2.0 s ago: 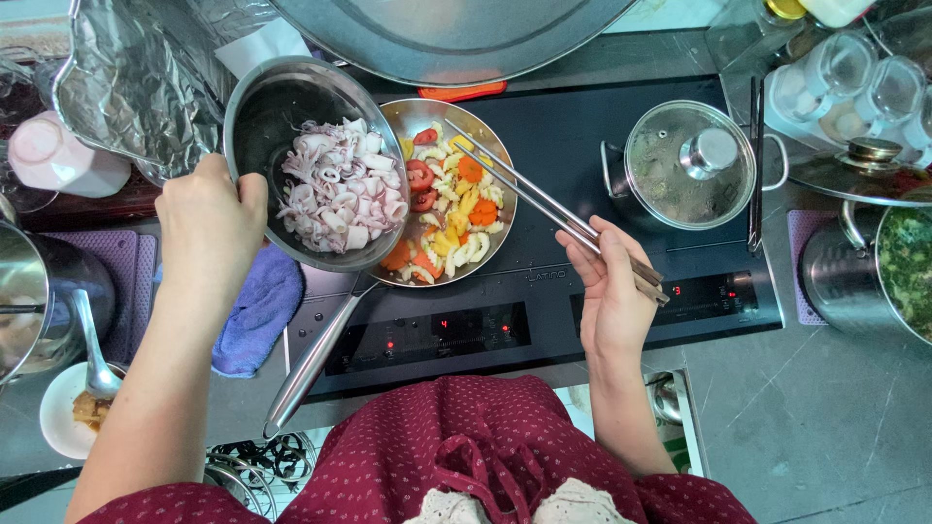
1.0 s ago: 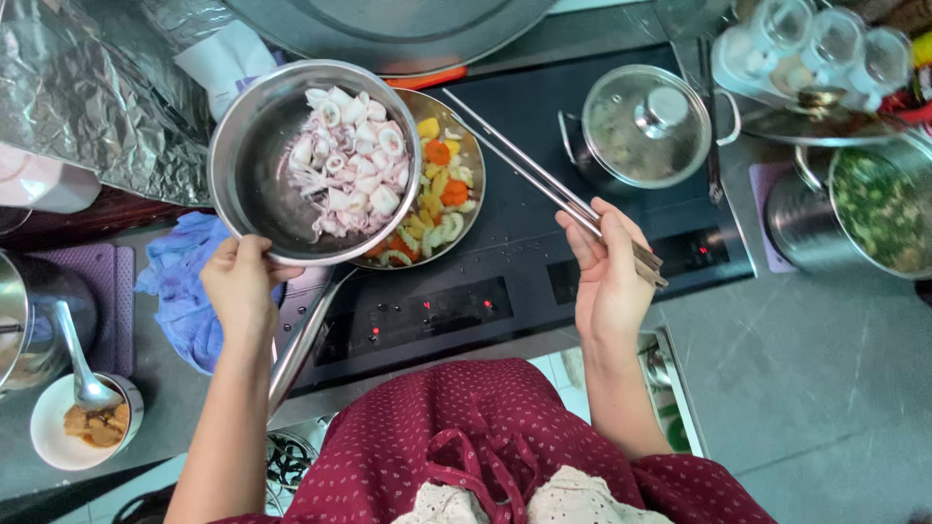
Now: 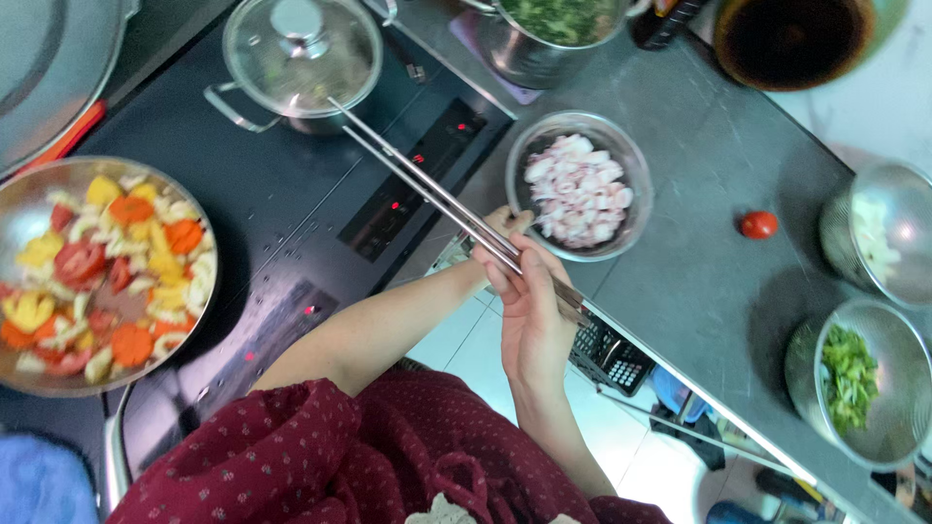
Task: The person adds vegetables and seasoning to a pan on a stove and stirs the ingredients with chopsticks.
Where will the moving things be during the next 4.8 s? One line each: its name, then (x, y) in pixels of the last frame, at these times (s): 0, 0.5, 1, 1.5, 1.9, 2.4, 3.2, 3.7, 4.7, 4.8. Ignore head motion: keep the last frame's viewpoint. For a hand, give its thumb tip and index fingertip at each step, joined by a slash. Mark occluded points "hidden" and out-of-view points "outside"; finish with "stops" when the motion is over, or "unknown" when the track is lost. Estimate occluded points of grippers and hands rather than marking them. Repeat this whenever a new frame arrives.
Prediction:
steel bowl of sliced squid: (580, 186) (610, 229) stops
metal chopsticks with wooden handles: (463, 214) (285, 200) (192, 285) (206, 247) (222, 258) (226, 267) (228, 269) (215, 251) (224, 261) (220, 288)
steel frying pan of vegetables: (90, 277) (90, 277) (110, 257) (87, 279) outside outside outside (51, 285) (70, 286) (65, 284)
left hand: (530, 215)/(532, 218) (232, 359)/(207, 329) (192, 430)/(152, 430) (194, 447)/(159, 447) (191, 439)/(133, 426) (303, 362)/(324, 322) (265, 405)/(292, 349) (186, 433)/(127, 428) (193, 434)/(162, 430) (194, 433)/(159, 428)
right hand: (536, 257)/(517, 238) (296, 201)/(283, 191) (209, 281)/(197, 273) (191, 236)/(205, 231) (233, 239)/(236, 241) (235, 243)/(238, 245) (242, 246)/(243, 247) (211, 251)/(203, 246) (238, 224)/(242, 235) (229, 272)/(235, 274)

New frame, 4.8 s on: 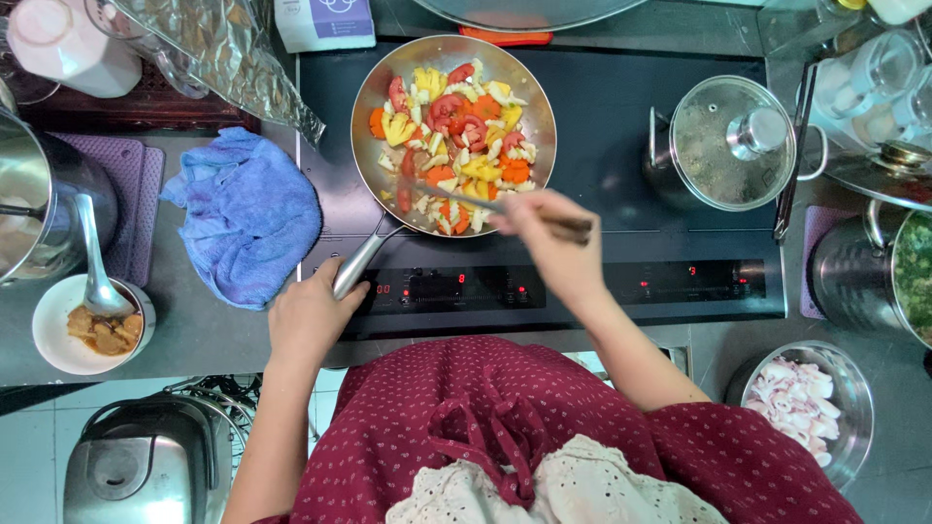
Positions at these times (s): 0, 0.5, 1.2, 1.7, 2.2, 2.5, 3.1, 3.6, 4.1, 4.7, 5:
metal chopsticks with wooden handles: (498, 208) (513, 188) (536, 206) (552, 163) (546, 177) (549, 178) (540, 176) (559, 184) (543, 173) (545, 194) (564, 172)
right hand: (520, 203)/(512, 206) (525, 187)/(517, 185) (545, 196)/(545, 198) (556, 162)/(551, 161) (554, 174)/(551, 172) (549, 169)/(547, 171) (542, 181)/(541, 177) (561, 178)/(557, 176) (547, 179)/(544, 176) (556, 194)/(551, 185) (579, 167)/(569, 166)

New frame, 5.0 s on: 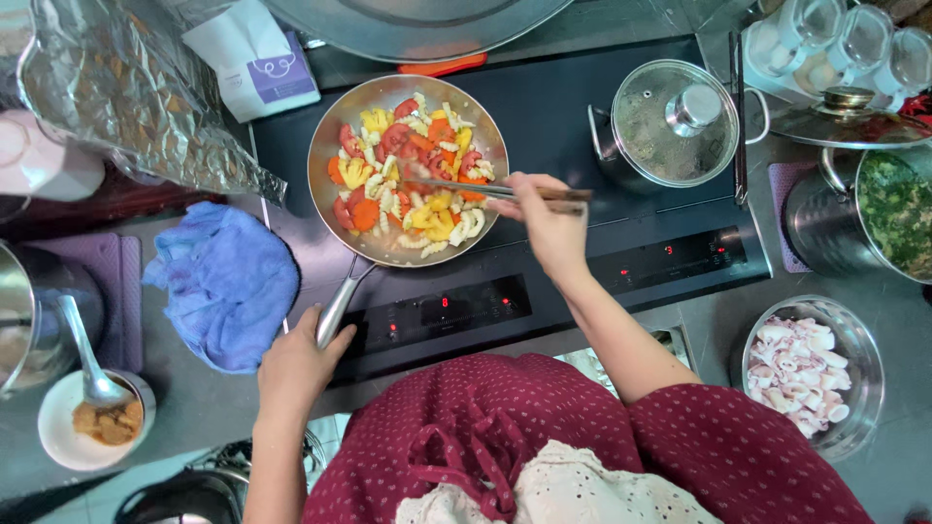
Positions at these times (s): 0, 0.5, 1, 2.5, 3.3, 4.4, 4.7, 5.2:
metal chopsticks with wooden handles: (498, 192) (393, 282) (328, 289) (293, 291) (321, 284) (457, 247) (398, 239) (413, 242)
small glass pot lid with steel knob: (676, 124) (676, 124) (627, 108) (610, 126) (618, 154) stops
steel frying pan of vegetables: (408, 170) (349, 197) (349, 197) (349, 197) (349, 197) (361, 208) stops
left hand: (352, 332)/(322, 313) (395, 280)/(434, 277) (339, 287)/(359, 279) (305, 292)/(327, 282) (331, 292)/(353, 282) (295, 379)/(250, 344) (294, 383)/(260, 359) (294, 384)/(260, 361)
right hand: (510, 185)/(502, 186) (433, 342)/(408, 326) (609, 112)/(638, 70) (603, 119)/(629, 102) (680, 288)/(713, 250) (473, 243)/(461, 236) (397, 248)/(398, 234) (410, 236)/(415, 235)

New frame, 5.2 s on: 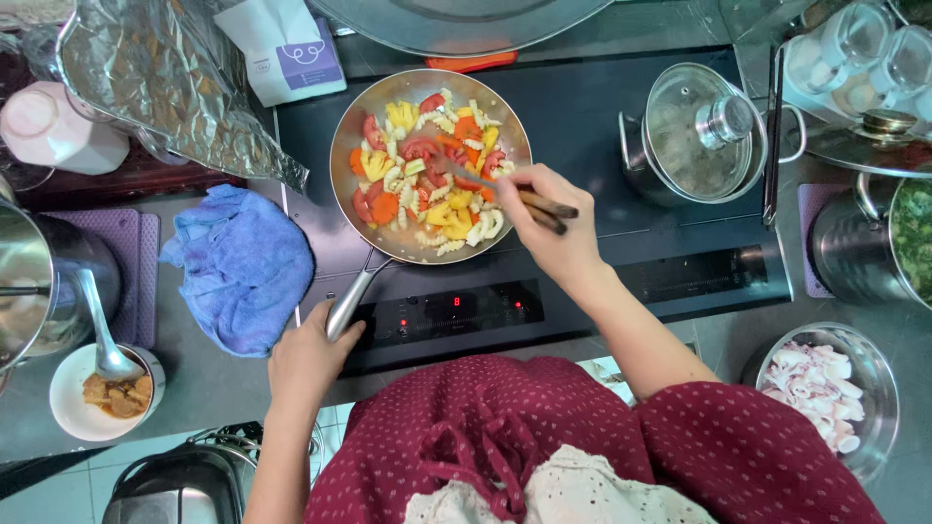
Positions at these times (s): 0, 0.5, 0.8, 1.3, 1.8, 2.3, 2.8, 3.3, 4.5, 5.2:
metal chopsticks with wooden handles: (502, 191) (488, 204) (472, 210) (479, 177) (449, 184) (476, 199) (465, 196) (486, 181) (494, 164) (496, 194)
right hand: (501, 185)/(505, 184) (495, 214)/(496, 209) (472, 223)/(473, 215) (475, 176)/(469, 173) (452, 191)/(448, 180) (479, 200)/(482, 190) (475, 198)/(474, 192) (513, 167)/(514, 184) (505, 162)/(506, 171) (501, 193)/(501, 188)

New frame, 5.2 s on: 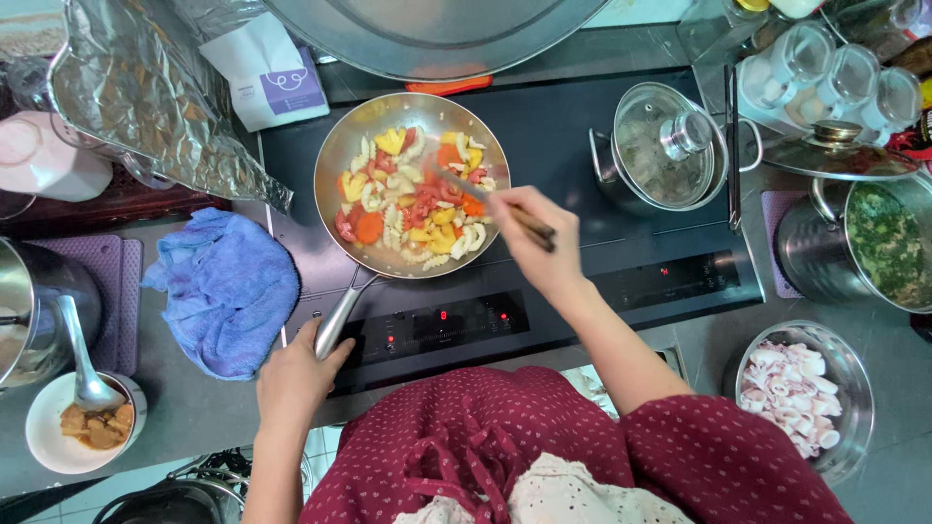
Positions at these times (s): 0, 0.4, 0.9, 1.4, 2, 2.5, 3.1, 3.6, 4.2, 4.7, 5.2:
metal chopsticks with wooden handles: (492, 205) (505, 217) (523, 194) (461, 262) (539, 237) (444, 261) (455, 256) (498, 248) (536, 248) (489, 270) (473, 205)
right hand: (497, 204)/(497, 200) (519, 218)/(513, 213) (528, 186)/(524, 184) (460, 262)/(455, 259) (530, 223)/(532, 215) (456, 261)/(453, 257) (466, 259)/(461, 254) (512, 248)/(506, 242) (534, 259)/(527, 251) (483, 283)/(477, 269) (474, 205)/(470, 192)

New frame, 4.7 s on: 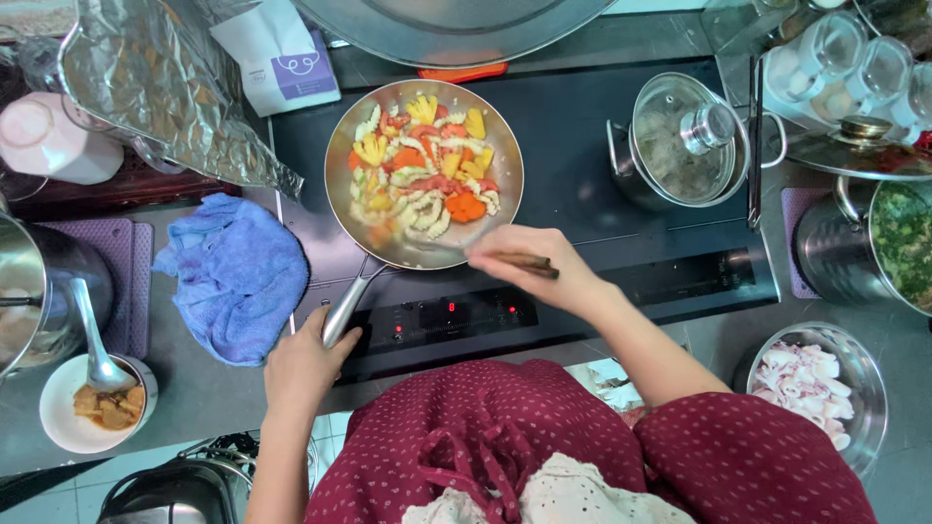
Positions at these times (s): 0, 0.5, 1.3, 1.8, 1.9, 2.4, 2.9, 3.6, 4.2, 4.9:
metal chopsticks with wooden handles: (488, 256) (471, 190) (504, 206) (493, 191) (504, 186) (488, 203) (484, 204) (450, 223) (512, 226) (525, 251)
right hand: (482, 269)/(476, 255) (473, 190)/(469, 178) (510, 205)/(505, 197) (507, 189)/(498, 185) (524, 178)/(510, 178) (497, 204)/(495, 203) (496, 207)/(493, 204) (461, 221)/(453, 214) (515, 222)/(517, 221) (525, 239)/(525, 245)

